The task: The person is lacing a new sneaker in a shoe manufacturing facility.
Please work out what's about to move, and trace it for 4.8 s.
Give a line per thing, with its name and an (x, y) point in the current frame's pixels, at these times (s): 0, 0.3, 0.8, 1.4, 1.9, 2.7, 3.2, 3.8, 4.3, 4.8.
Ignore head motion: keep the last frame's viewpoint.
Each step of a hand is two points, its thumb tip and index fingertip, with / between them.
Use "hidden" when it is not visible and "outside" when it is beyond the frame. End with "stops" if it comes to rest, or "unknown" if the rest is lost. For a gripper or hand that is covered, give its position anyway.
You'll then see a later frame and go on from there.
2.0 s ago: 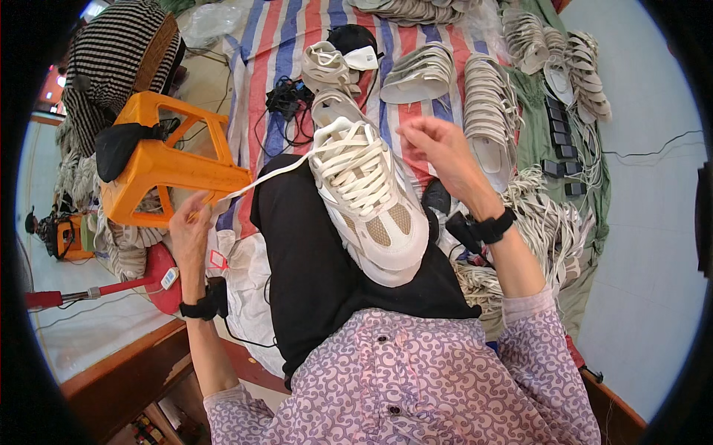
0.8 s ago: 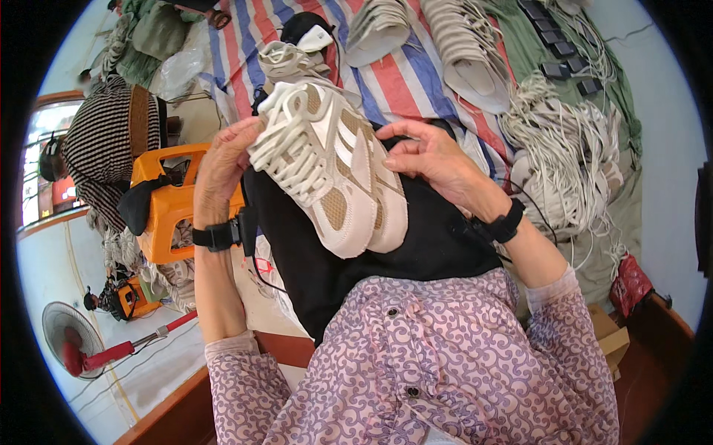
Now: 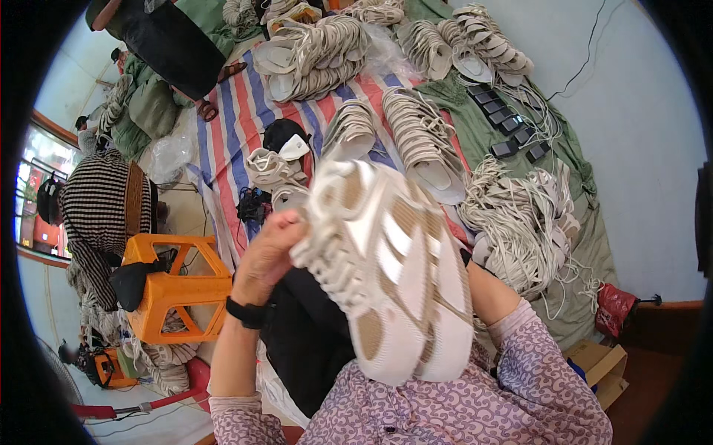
laced white and beige sneaker uppers, nested pair: (384, 267) (395, 214) (360, 176) (369, 164) (354, 157) stops
white and beige Reebok sneaker uppers, nested pair: (290, 198) (290, 198) (290, 198) (290, 198) (290, 198) (341, 230) (288, 202) (317, 237) (308, 274) (330, 275)
left hand: (303, 225)/(306, 226) (253, 232)/(256, 229) (251, 261)/(259, 266) (260, 258)/(268, 257) (263, 261)/(268, 253) (264, 259)/(264, 255) (224, 242)/(220, 227) (268, 174)/(262, 157) (276, 229)/(272, 215) (291, 242)/(281, 233)
right hand: (377, 219)/(363, 212) (410, 198)/(411, 198) (382, 166)/(384, 168) (390, 157)/(390, 156) (317, 197)/(313, 183) (366, 220)/(364, 217) (346, 241)/(320, 216) (295, 311)/(293, 287) (377, 340)/(363, 336) (392, 336)/(377, 327)

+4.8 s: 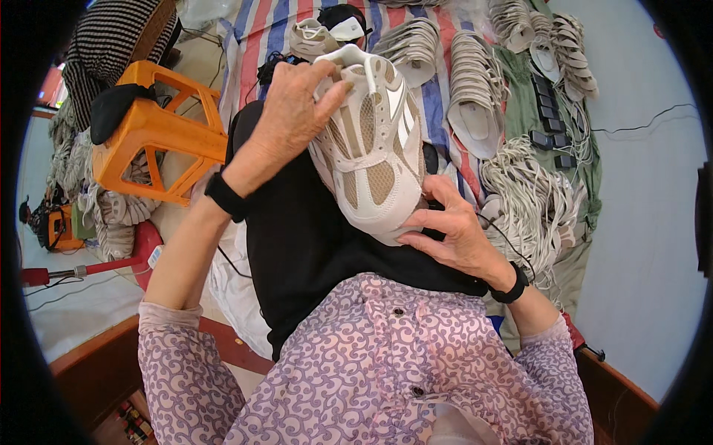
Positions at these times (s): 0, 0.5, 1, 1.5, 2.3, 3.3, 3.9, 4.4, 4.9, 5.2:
white and beige Reebok sneaker uppers, nested pair: (370, 145) (378, 145) (375, 143) (374, 145) (360, 147) (357, 138) stops
flat white shoelace: hidden hidden hidden hidden hidden hidden (503, 207) (466, 144) (382, 108) (378, 153)
left hand: (345, 89)/(335, 76) (338, 83)/(336, 78) (327, 84)/(331, 73) (333, 82)/(337, 68) (283, 116)/(303, 85) (237, 143)/(243, 132) (242, 141)/(249, 132) (350, 144)/(362, 90) (158, 122)/(165, 125) (116, 215)/(118, 212)
right hand: (410, 244)/(403, 224) (420, 159)/(421, 147) (422, 148)/(424, 142) (404, 106)/(407, 77) (349, 127)/(339, 90) (506, 203)/(507, 203) (501, 204)/(501, 207) (456, 158)/(448, 170) (537, 133)/(520, 128) (573, 129)/(568, 124)

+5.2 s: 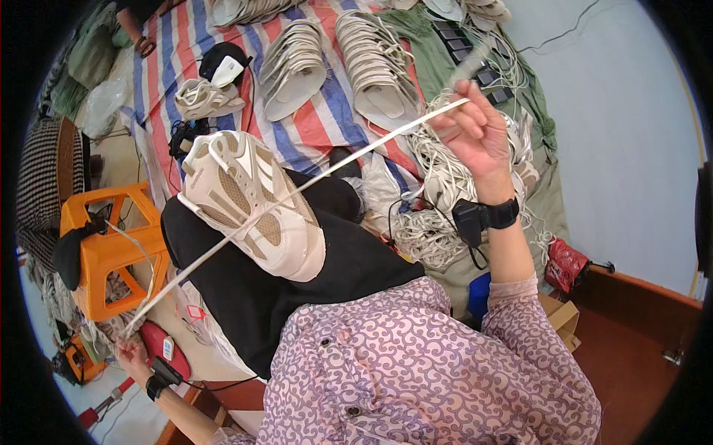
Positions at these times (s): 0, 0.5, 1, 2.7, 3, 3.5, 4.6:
flat white shoelace: (284, 200) (318, 236) (251, 261) (277, 259) (284, 258) (282, 261) (279, 265)
left hand: (116, 338)/(117, 335) (158, 367)/(145, 360) (191, 287)/(189, 292) (220, 284)/(230, 269) (233, 276)/(248, 271) (232, 270)/(247, 268) (236, 271)/(251, 271)
right hand: (475, 87)/(465, 86) (549, 87)/(541, 68) (368, 180)/(352, 174) (285, 205)/(284, 204) (278, 200)/(280, 201) (273, 198)/(276, 193) (274, 201)/(273, 196)

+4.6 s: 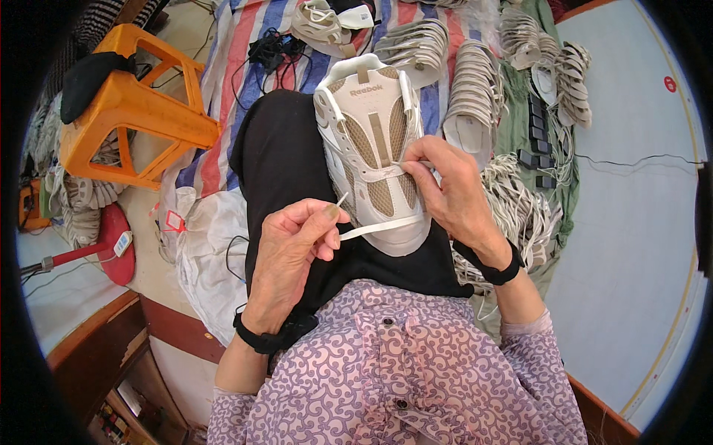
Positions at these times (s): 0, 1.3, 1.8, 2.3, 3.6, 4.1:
flat white shoelace: (384, 226) (386, 224) (382, 226) (380, 222) (381, 210) (378, 211)
left hand: (330, 207)/(343, 215) (328, 207)/(343, 215) (329, 206)/(343, 215) (326, 200)/(342, 208) (334, 193)/(351, 190) (319, 185)/(337, 185)
right hand: (413, 163)/(416, 159) (402, 157)/(402, 153) (394, 156)/(386, 143) (393, 157)/(386, 140) (387, 184)/(376, 176) (385, 165)/(369, 160)

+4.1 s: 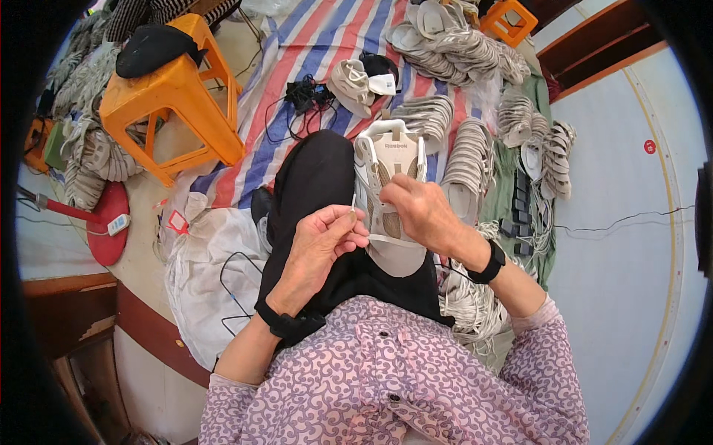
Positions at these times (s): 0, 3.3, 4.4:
flat white shoelace: (390, 240) (453, 253) (387, 204)
right hand: (399, 207)/(388, 201) (581, 209)/(580, 189) (476, 219)/(472, 221)

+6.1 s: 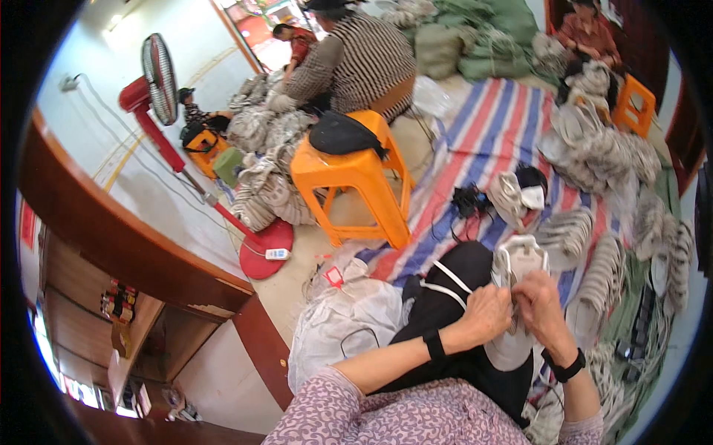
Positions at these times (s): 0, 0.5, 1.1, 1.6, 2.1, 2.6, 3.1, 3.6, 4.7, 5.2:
flat white shoelace: (457, 287) (450, 279) (442, 279) (502, 308) (498, 308) (498, 310) (497, 308) (509, 300) (517, 293) (516, 291)
left hand: (507, 301)/(498, 304) (502, 296)/(494, 304) (499, 300)/(493, 299) (493, 288)/(502, 286) (489, 317)/(492, 299) (489, 313)/(488, 298) (490, 308)/(487, 299) (487, 302)/(489, 295) (483, 312)/(486, 325) (491, 305)/(493, 316)
right hand: (521, 296)/(522, 291) (513, 298)/(506, 294) (517, 301)/(512, 298) (521, 297)/(516, 293) (511, 302)/(507, 295) (509, 300)/(513, 299) (505, 300)/(508, 295) (540, 256)/(540, 253) (585, 245)/(580, 246) (603, 217)/(597, 216)

